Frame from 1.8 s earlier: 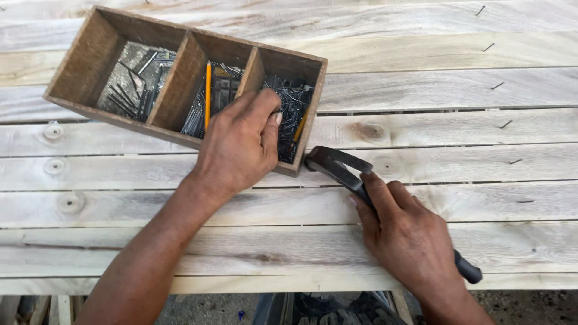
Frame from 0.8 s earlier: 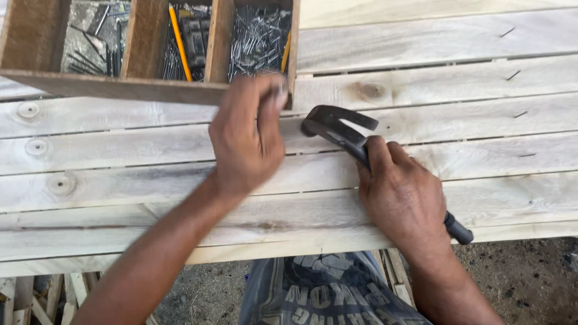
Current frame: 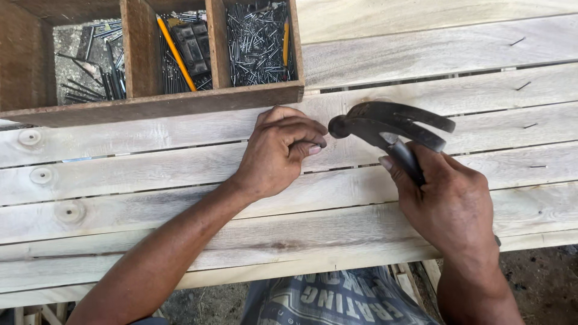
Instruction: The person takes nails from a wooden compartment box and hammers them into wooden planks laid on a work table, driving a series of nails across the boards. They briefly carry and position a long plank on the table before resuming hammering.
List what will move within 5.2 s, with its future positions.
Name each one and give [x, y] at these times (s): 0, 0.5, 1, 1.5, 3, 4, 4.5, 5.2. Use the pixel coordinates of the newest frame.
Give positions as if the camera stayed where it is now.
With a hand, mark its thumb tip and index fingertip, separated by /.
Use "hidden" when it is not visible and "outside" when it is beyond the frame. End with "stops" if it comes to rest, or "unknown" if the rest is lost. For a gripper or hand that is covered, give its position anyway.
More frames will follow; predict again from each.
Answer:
claw hammer: [399, 152] [395, 161] [378, 163] [381, 165] [365, 136] [372, 131] [361, 135] [358, 126]
wooden compartment box: [149, 56] [149, 56] [149, 56] [149, 56] [156, 50] [148, 54] [120, 67] [109, 64]
left hand: [315, 146]/[323, 143] [322, 148]/[327, 143] [312, 150]/[323, 146] [311, 148]/[323, 147] [258, 52]/[272, 39] [234, 37]/[241, 45] [221, 38]/[230, 35] [275, 77]/[286, 52]
right hand: [391, 162]/[405, 160] [401, 173]/[407, 143] [401, 177]/[407, 169] [391, 179]/[404, 155] [362, 154]/[381, 136] [368, 147]/[386, 139] [364, 154]/[376, 141] [352, 144]/[370, 136]

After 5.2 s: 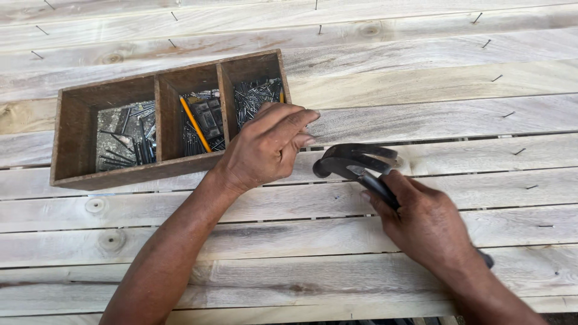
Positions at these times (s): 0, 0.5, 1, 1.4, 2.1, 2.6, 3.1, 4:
claw hammer: [370, 181] [371, 134] [377, 59] [376, 58] [370, 38] [359, 45] [364, 42] [376, 32]
wooden compartment box: [172, 122] [152, 99] stops
left hand: [300, 136]/[310, 118] [284, 70]/[290, 58] [320, 63]/[324, 29] [321, 55]/[324, 49] [319, 58]/[323, 58] [315, 63]/[322, 51] [319, 65]/[323, 59] [320, 67]/[324, 61]
right hand: [365, 197]/[381, 190] [371, 150]/[391, 145] [378, 82]/[398, 81] [378, 79]/[396, 80] [375, 66]/[394, 67] [367, 68]/[382, 66] [375, 61]/[385, 65] [384, 54]/[394, 59]

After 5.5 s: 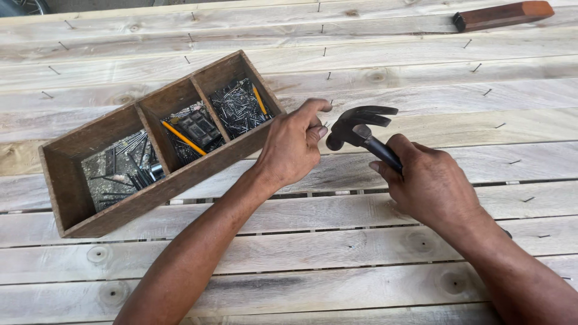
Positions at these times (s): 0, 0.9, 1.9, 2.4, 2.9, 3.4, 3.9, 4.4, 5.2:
claw hammer: [372, 144] [380, 139] [385, 130] [387, 125] [404, 119] [367, 136] [375, 139] [371, 141] [371, 149]
small steel nail: [323, 125] [330, 131] [327, 130] [334, 134] stops
left hand: [320, 132]/[327, 113] [326, 126]/[329, 114] [328, 132]/[330, 131] [330, 137]/[332, 137] [330, 140]/[331, 139] [327, 142]/[331, 140] [309, 130]/[328, 121] [321, 127]/[332, 119] [314, 128]/[315, 115]
right hand: [374, 165]/[396, 165] [389, 166]/[404, 163] [391, 150]/[408, 154] [393, 148]/[411, 152] [402, 128]/[413, 143] [394, 157]/[403, 160] [389, 160]/[401, 158] [382, 165]/[396, 159] [387, 168]/[395, 165]

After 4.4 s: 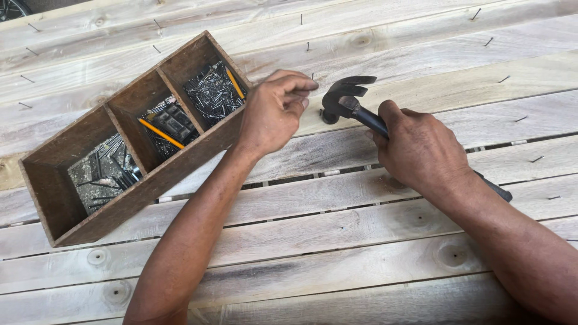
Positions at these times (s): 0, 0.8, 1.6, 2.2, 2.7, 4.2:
claw hammer: [359, 112] [361, 120] [388, 129] [376, 153] [378, 152] [369, 150]
left hand: [304, 103]/[315, 92] [300, 104]/[300, 90] [326, 146]/[327, 140] [322, 151]/[330, 143] [320, 153]/[326, 138] [219, 92]/[214, 90]
right hand: [374, 136]/[388, 129] [379, 139]/[388, 135] [397, 151]/[416, 153] [394, 173]/[407, 166] [402, 173]/[407, 160] [376, 173]/[388, 157]

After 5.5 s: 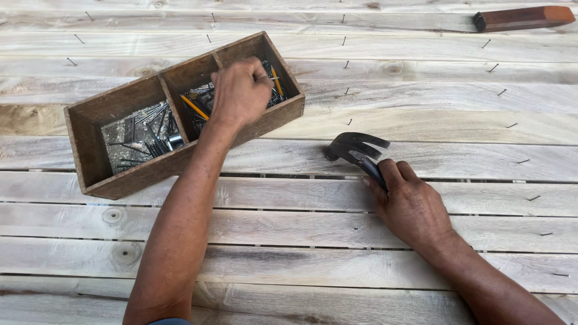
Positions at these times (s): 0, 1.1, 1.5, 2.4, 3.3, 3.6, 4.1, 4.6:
claw hammer: [363, 161] [377, 163] [409, 197] [413, 201] [440, 199] [414, 204] [394, 203] [385, 199]
small steel nail: [274, 79] [328, 150] [348, 176] [352, 191] [354, 194] stops
left hand: [262, 82]/[266, 87] [311, 95]/[303, 96] [345, 176]/[356, 166] [351, 193]/[352, 189] [349, 194]/[352, 195] [347, 193]/[350, 194] [340, 192]/[350, 189] [291, 111]/[294, 108]
right hand: [370, 182]/[385, 173] [379, 181]/[391, 177] [405, 217]/[423, 219] [413, 218]/[429, 225] [434, 207]/[444, 213] [423, 217]/[428, 212] [411, 229]/[419, 215] [390, 220]/[404, 211]

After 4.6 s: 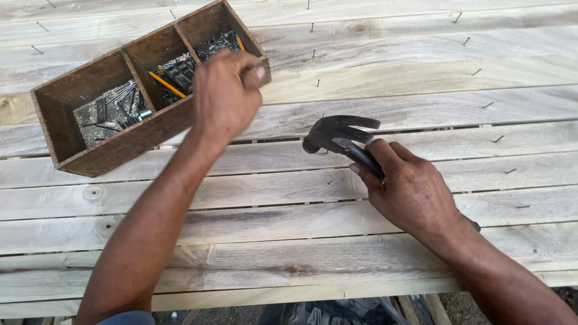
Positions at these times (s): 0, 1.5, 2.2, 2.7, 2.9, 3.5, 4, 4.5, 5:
claw hammer: [354, 152] [329, 117] [350, 129] [399, 187] [395, 209] [392, 229] [420, 232] [397, 225] [368, 163]
left hand: [257, 75]/[260, 71] [236, 55]/[234, 29] [267, 68]/[270, 48] [329, 215]/[333, 213] [332, 220]/[335, 217] [328, 222]/[334, 221] [326, 221]/[331, 225] [331, 223]/[334, 217] [226, 48]/[231, 46]
right hand: [360, 171]/[373, 161] [324, 137]/[343, 131] [357, 153]/[375, 154] [399, 203]/[413, 202] [398, 230]/[410, 215] [415, 252]/[425, 243] [427, 252]/[430, 222] [412, 243]/[417, 222] [376, 183]/[392, 180]

